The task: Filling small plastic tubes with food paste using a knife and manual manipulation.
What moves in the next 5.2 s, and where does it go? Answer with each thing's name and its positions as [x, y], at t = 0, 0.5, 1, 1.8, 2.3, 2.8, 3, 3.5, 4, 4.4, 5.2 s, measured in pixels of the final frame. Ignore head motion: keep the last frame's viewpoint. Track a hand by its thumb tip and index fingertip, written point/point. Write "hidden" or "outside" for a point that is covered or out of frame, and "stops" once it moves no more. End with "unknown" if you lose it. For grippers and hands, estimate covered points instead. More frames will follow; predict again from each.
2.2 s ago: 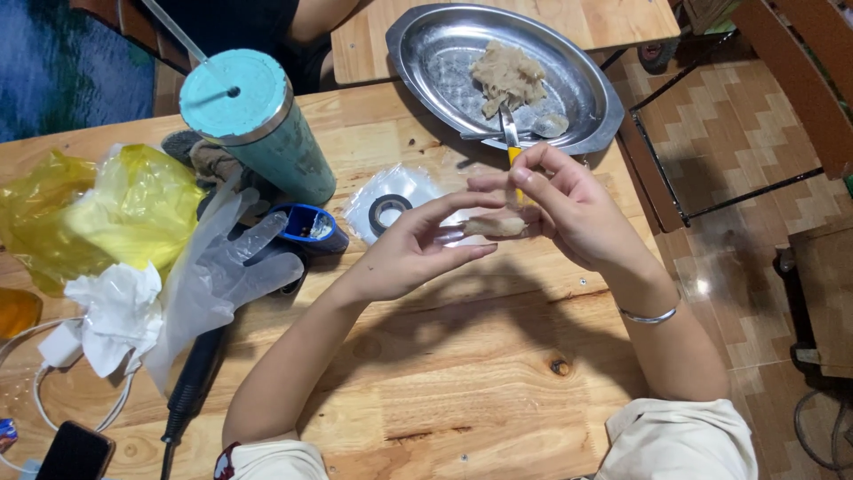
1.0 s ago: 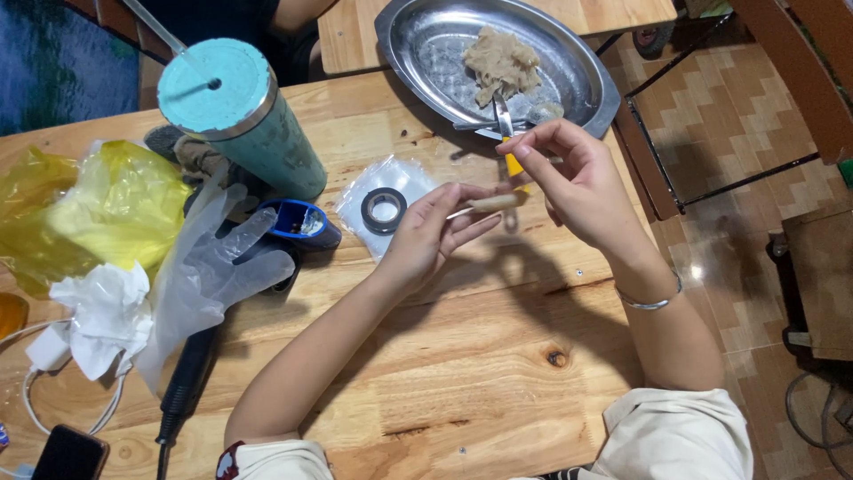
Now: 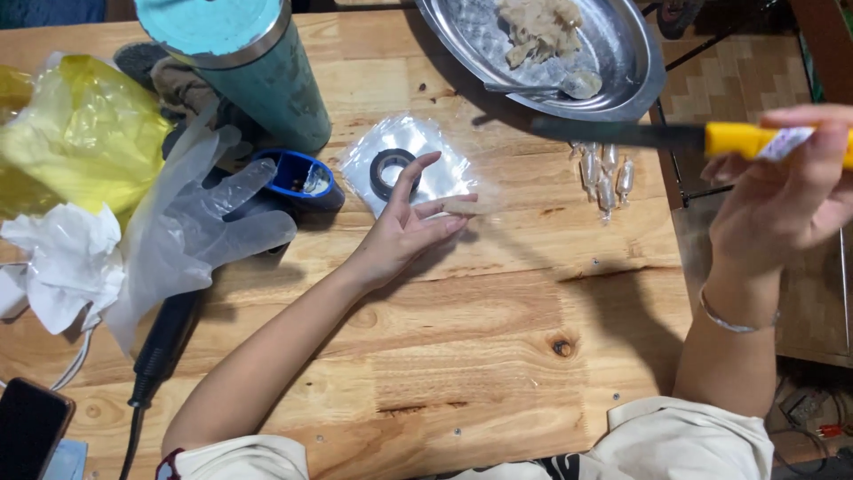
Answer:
yellow-handled knife: [706, 137] [575, 201] [562, 201] [563, 211] [550, 215] [564, 170] [562, 169] [582, 156] [569, 166] [564, 162] [564, 175]
clear plastic wrapper with paste: [465, 207] [458, 199] [453, 196] [454, 201] [456, 201] [461, 211] [460, 212] [461, 213] [459, 199] [454, 198] [451, 193]
left hand: [457, 228]/[440, 156] [452, 221]/[453, 163] [449, 218]/[446, 154] [450, 222]/[449, 158] [452, 223]/[458, 167] [458, 234]/[464, 174] [455, 237]/[464, 175] [456, 237]/[462, 173] [456, 225]/[453, 166] [454, 220]/[450, 165] [450, 220]/[443, 157]
right hand: [827, 137]/[772, 128] [619, 195]/[599, 185] [602, 197]/[584, 186] [611, 225]/[580, 213] [594, 234]/[563, 220] [611, 139]/[580, 148] [607, 134]/[579, 146] [636, 120]/[608, 132] [603, 122]/[581, 148] [603, 120]/[579, 144] [621, 161]/[595, 158]

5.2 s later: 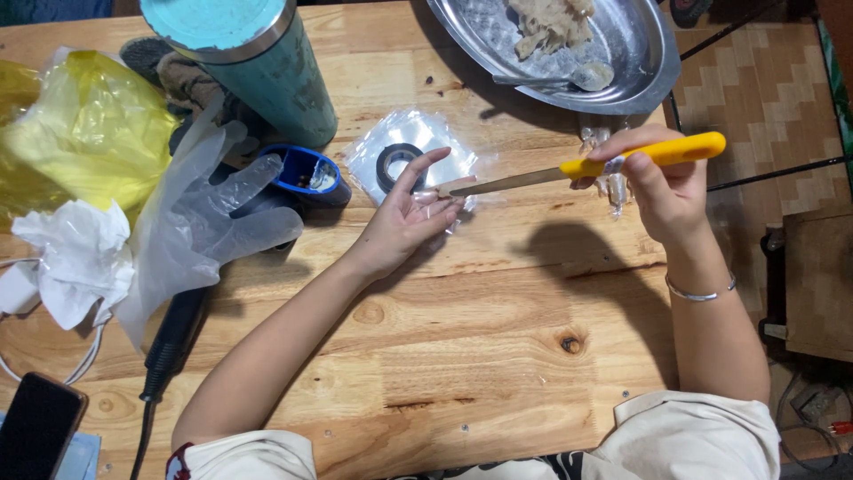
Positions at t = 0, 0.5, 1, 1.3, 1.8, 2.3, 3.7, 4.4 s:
clear plastic wrapper with paste: [457, 188] [456, 189] [460, 194] [460, 193] [460, 193] [458, 194] [464, 205] [465, 200]
right hand: [632, 155]/[605, 152] [614, 167]/[584, 166] [616, 146]/[585, 151] [622, 138]/[586, 141] [618, 131]/[588, 135] [635, 121]/[602, 128] [597, 118]/[571, 135] [593, 122]/[569, 138]

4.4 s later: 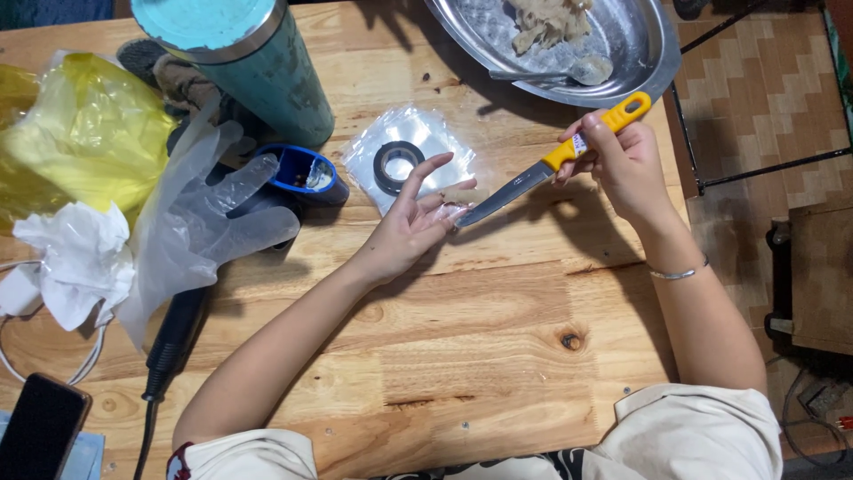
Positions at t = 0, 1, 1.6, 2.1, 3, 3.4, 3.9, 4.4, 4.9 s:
yellow-handled knife: [554, 160] [598, 86] [525, 112] [518, 113] [495, 109] [596, 79] [610, 90] [606, 81] [606, 81]
clear plastic wrapper with paste: [461, 197] [470, 206] [472, 210] [473, 210] [472, 211] [477, 217] [484, 226] [486, 229] [504, 279]
left hand: [449, 223]/[446, 151] [450, 227]/[462, 167] [443, 236]/[460, 164] [444, 237]/[462, 165] [445, 240]/[461, 167] [456, 238]/[468, 176] [457, 240]/[468, 174] [444, 234]/[458, 160] [453, 296]/[470, 199]
right hand: [590, 117]/[566, 134] [651, 93]/[626, 77] [530, 151]/[525, 119] [521, 152]/[514, 120] [494, 150]/[491, 114] [631, 82]/[620, 72] [612, 135]/[606, 100] [545, 238]/[549, 167] [558, 275]/[533, 250]

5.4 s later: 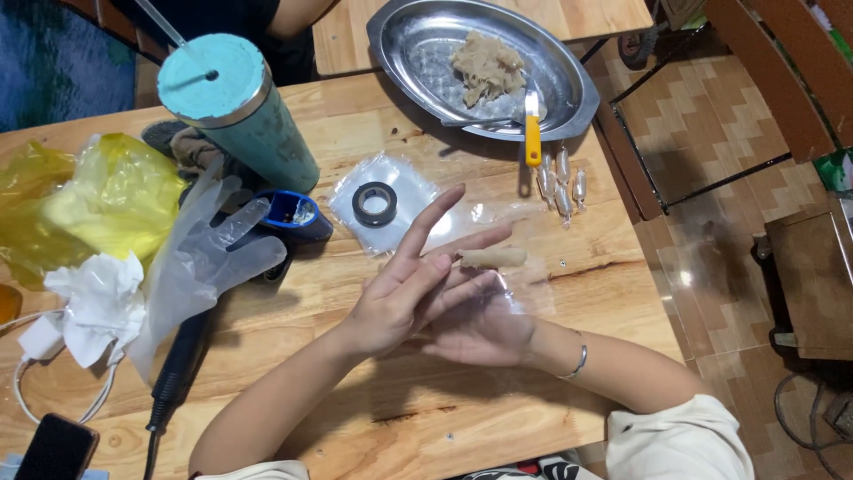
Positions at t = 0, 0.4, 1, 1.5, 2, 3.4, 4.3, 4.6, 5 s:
clear plastic wrapper with paste: [492, 257] [447, 200] [469, 220] [473, 236] [465, 246] [466, 244] [447, 246] [457, 246] [463, 253]
left hand: [446, 256]/[459, 191] [394, 201]/[395, 112] [395, 214]/[395, 123] [471, 266]/[478, 185] [455, 264]/[437, 180] [457, 252]/[436, 189] [464, 279]/[461, 194] [456, 262]/[460, 221] [451, 268]/[460, 237]
right hand: [478, 256]/[389, 284] [525, 171]/[487, 166] [524, 221]/[511, 207] [532, 241]/[510, 224] [481, 262]/[478, 242] [495, 255]/[494, 238] [499, 254]/[483, 237] [485, 268]/[488, 220] [494, 280]/[510, 223]

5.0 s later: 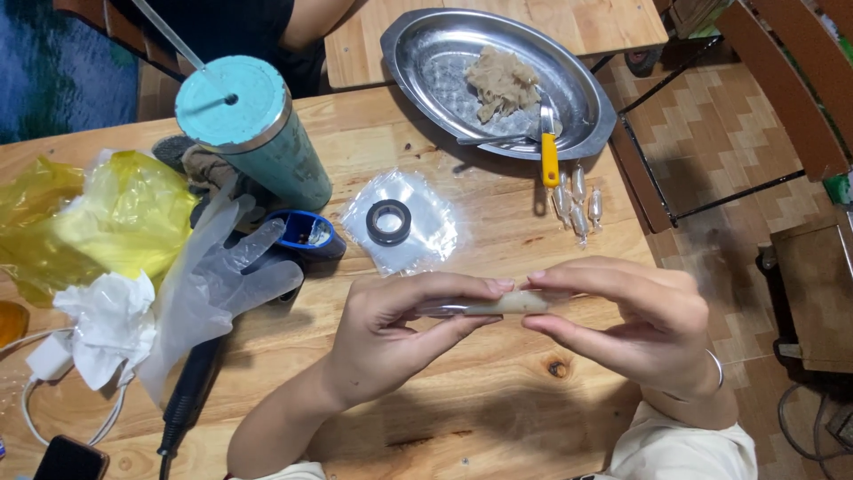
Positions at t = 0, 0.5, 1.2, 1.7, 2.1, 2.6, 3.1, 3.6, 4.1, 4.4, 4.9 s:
clear plastic wrapper with paste: [496, 304] [498, 314] [498, 311] [476, 305] [484, 297] [503, 324] [496, 333] [507, 352] [497, 325] [496, 330] [498, 337]
left hand: [485, 321]/[495, 291] [482, 328]/[492, 296] [452, 325]/[475, 272] [440, 335]/[443, 316] [414, 293]/[435, 316] [433, 316]/[448, 335] [444, 334]/[455, 347] [460, 354]/[451, 370] [436, 323]/[454, 343] [445, 334]/[458, 347] [446, 341]/[460, 357]
right hand: [526, 329]/[545, 274] [527, 329]/[538, 290] [534, 329]/[544, 299] [514, 309]/[509, 283] [521, 306]/[505, 280] [585, 347]/[528, 341] [553, 321]/[539, 350] [561, 339]/[554, 347] [571, 328]/[530, 350] [555, 320]/[534, 352] [562, 324]/[538, 359]

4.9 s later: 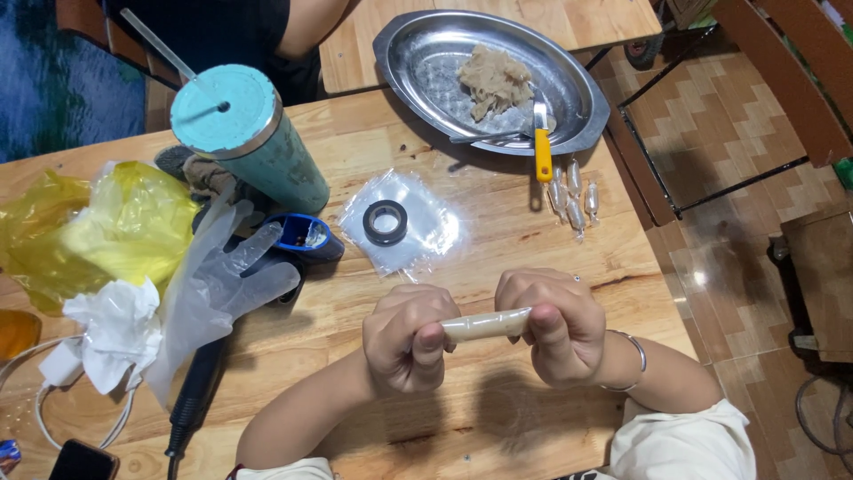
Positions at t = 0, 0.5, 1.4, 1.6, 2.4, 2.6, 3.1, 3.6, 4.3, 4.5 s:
clear plastic wrapper with paste: [485, 325] [486, 325] [485, 313] [484, 310] [487, 300] [494, 294] [475, 293] [489, 312] [482, 309] [489, 307]
left hand: [432, 330]/[450, 346] [444, 323]/[439, 341] [452, 316]/[434, 329] [451, 315]/[436, 324] [457, 313]/[437, 321] [446, 315]/[430, 323] [460, 315]/[435, 322] [480, 321]/[452, 318] [496, 317]/[461, 325] [506, 326]/[474, 314]
right hand: [546, 310]/[527, 347] [533, 314]/[536, 337] [521, 314]/[525, 319] [519, 313]/[528, 318] [523, 296]/[528, 303] [535, 293]/[540, 301] [511, 292]/[527, 304] [523, 323]/[514, 331] [518, 317]/[514, 328] [520, 300]/[501, 316]

